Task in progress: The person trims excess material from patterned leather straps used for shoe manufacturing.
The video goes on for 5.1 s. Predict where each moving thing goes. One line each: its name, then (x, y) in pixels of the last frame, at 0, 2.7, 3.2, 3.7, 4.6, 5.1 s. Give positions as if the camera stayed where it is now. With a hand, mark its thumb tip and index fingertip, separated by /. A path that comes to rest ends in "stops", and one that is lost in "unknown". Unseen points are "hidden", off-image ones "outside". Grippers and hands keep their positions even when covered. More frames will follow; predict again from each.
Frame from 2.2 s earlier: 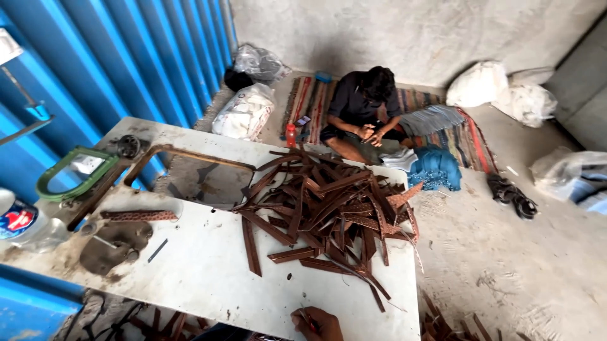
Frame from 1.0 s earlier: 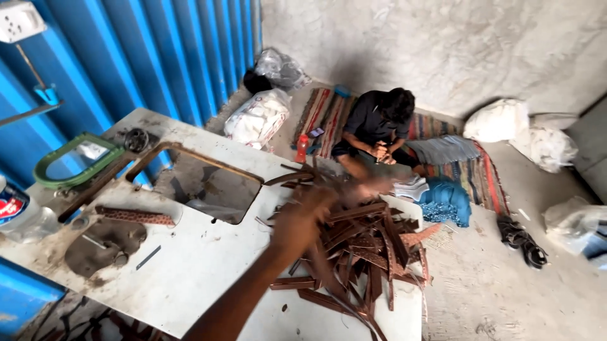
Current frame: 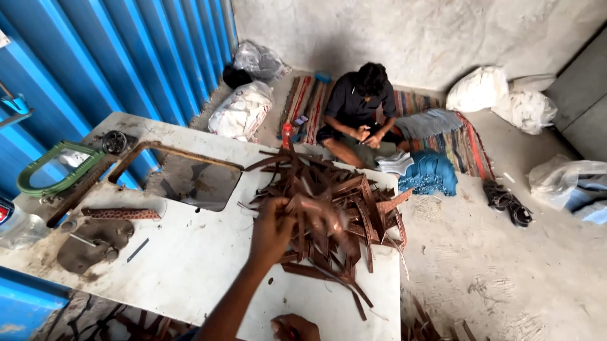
red-handled thread snips: (290, 332) hidden hidden hidden (372, 335) (386, 333)
brown V-shaped leather strap: hidden hidden hidden hidden (323, 324) (310, 322)

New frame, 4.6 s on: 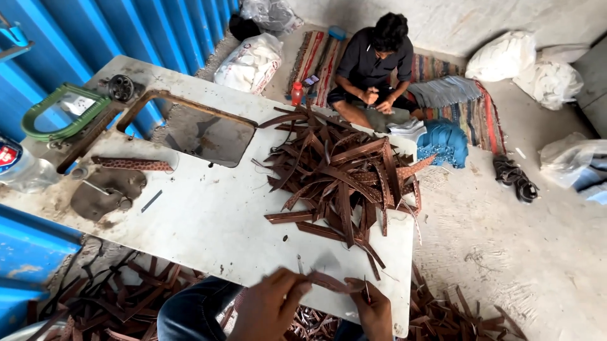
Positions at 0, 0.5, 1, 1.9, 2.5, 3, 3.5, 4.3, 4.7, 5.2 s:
red-handled thread snips: (367, 293) (380, 291) (345, 287) (335, 281) (338, 289) (326, 287) (323, 286) (318, 283) (318, 280) (317, 277)
brown V-shaped leather strap: (322, 280) (309, 278) (308, 274) (311, 262) (311, 263) (314, 266) (317, 271) (313, 269) stops
left hand: (307, 286)/(302, 285) (302, 285)/(293, 299) (307, 290)/(300, 278) (306, 272)/(303, 276) (306, 275)/(305, 278) (308, 277)/(307, 280) (312, 281)/(311, 283) (308, 280)/(306, 280) (303, 275)/(302, 278) (302, 281)/(303, 278)
right hand: (352, 289)/(350, 282) (364, 285)/(357, 284) (336, 286)/(341, 280) (322, 286)/(324, 276) (323, 288)/(330, 273) (324, 286)/(323, 276) (327, 290)/(327, 281) (322, 284)/(321, 274) (324, 280)/(322, 273) (319, 278)/(321, 275)

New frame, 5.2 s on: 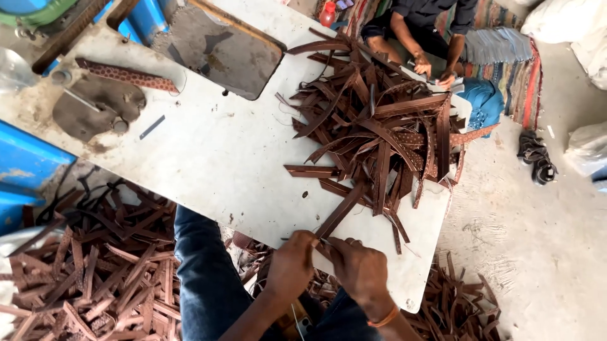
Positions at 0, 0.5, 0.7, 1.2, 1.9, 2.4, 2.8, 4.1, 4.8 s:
brown V-shaped leather strap: (323, 232) (321, 236) (320, 236) (319, 236) (320, 235) (320, 236) (318, 236) (280, 255) (395, 237)
left hand: (311, 246)/(311, 242) (307, 242)/(307, 241) (304, 242)/(306, 242) (301, 253)/(302, 245) (298, 242)/(299, 242) (300, 240)/(297, 243) (295, 237)/(295, 241) (285, 264)/(284, 255) (193, 232)/(205, 229)
right hand: (331, 248)/(333, 244) (327, 253)/(331, 247) (328, 252)/(329, 247) (328, 251)/(330, 243) (324, 249)/(324, 241) (317, 254)/(323, 242) (320, 250)/(325, 239) (300, 286)/(303, 260) (373, 246)/(365, 243)

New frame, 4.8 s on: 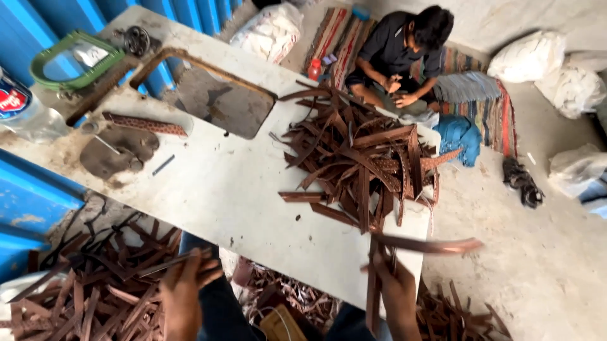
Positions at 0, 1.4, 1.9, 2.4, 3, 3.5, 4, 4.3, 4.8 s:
red-handled thread snips: hidden hidden (399, 283) (393, 295) (360, 295) (346, 270) (337, 275) (338, 273) (329, 267)
brown V-shaped leather strap: hidden (369, 246) (370, 263) (368, 267) (313, 251) (318, 253) (317, 249) stops
left hand: (203, 250)/(214, 248) (329, 290)/(332, 287) (302, 256)/(309, 260) (315, 300)/(306, 287) (301, 248)/(302, 238) (316, 268)/(312, 253) (311, 258)/(309, 254) stops
right hand: (367, 257)/(360, 255) (385, 260)/(378, 259) (382, 279)/(382, 274) (374, 286)/(371, 282) (346, 287)/(347, 281) (332, 270)/(336, 264) (337, 278)/(336, 265) (328, 273)/(335, 252) (332, 268)/(329, 258)

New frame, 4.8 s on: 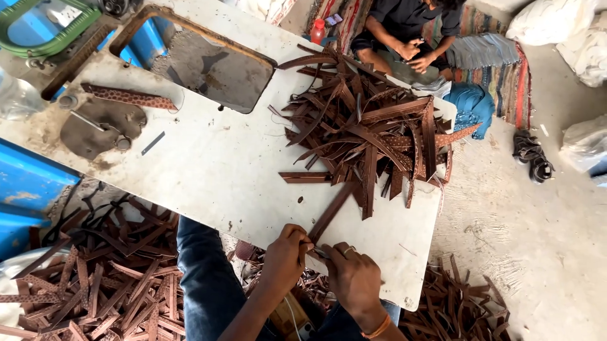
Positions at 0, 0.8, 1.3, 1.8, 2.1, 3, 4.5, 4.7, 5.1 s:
red-handled thread snips: (325, 256) (322, 249) (323, 251) (318, 249) (318, 248) (317, 249) (313, 250) (320, 253) (327, 266)
brown V-shaped leather strap: (316, 234) (314, 233) (311, 235) (311, 236) (311, 235) (311, 236) (310, 238) (309, 240) (281, 245)
left hand: (308, 244)/(305, 246) (308, 248)/(302, 247) (306, 250)/(300, 249) (303, 250)/(298, 249) (303, 251)/(300, 250) (300, 256)/(297, 253) (297, 250)/(293, 248) (289, 246)/(288, 246) (260, 258)/(267, 254)
right hand: (329, 257)/(325, 247) (324, 252)/(323, 246) (325, 257)/(324, 244) (325, 253)/(323, 245) (327, 251)/(323, 245) (326, 252)/(321, 244) (318, 253)/(315, 245) (317, 256)/(317, 244) (320, 266)/(321, 251)

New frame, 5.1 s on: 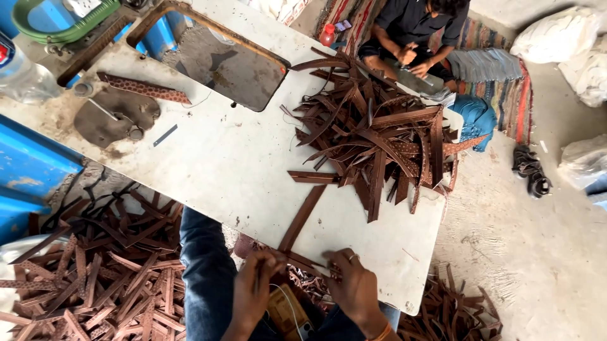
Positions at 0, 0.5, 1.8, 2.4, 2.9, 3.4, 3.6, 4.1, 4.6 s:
red-handled thread snips: (333, 269) (355, 274) (392, 245) (341, 254) (345, 233) (343, 259) (349, 258) (340, 266) (336, 252)
brown V-shaped leather strap: (288, 246) (338, 252) hidden hidden hidden hidden hidden hidden hidden
brown V-shaped leather strap: hidden hidden (346, 215) (326, 227) (318, 233) (323, 236) (325, 235) stops
left hand: (268, 259)/(274, 255) (204, 264)/(209, 262) (305, 230)/(316, 229) (322, 244)/(323, 238) (321, 252)/(311, 246) (310, 243)/(310, 243) (314, 248)/(313, 241) (317, 252)/(318, 241) (324, 256)/(319, 244)
right hand: (326, 269)/(328, 254) (338, 277)/(347, 260) (370, 232)/(374, 213) (339, 260)/(338, 244) (338, 235)/(348, 220) (343, 265)/(339, 246) (339, 252)/(345, 239) (333, 263)/(337, 243) (327, 251)/(330, 241)

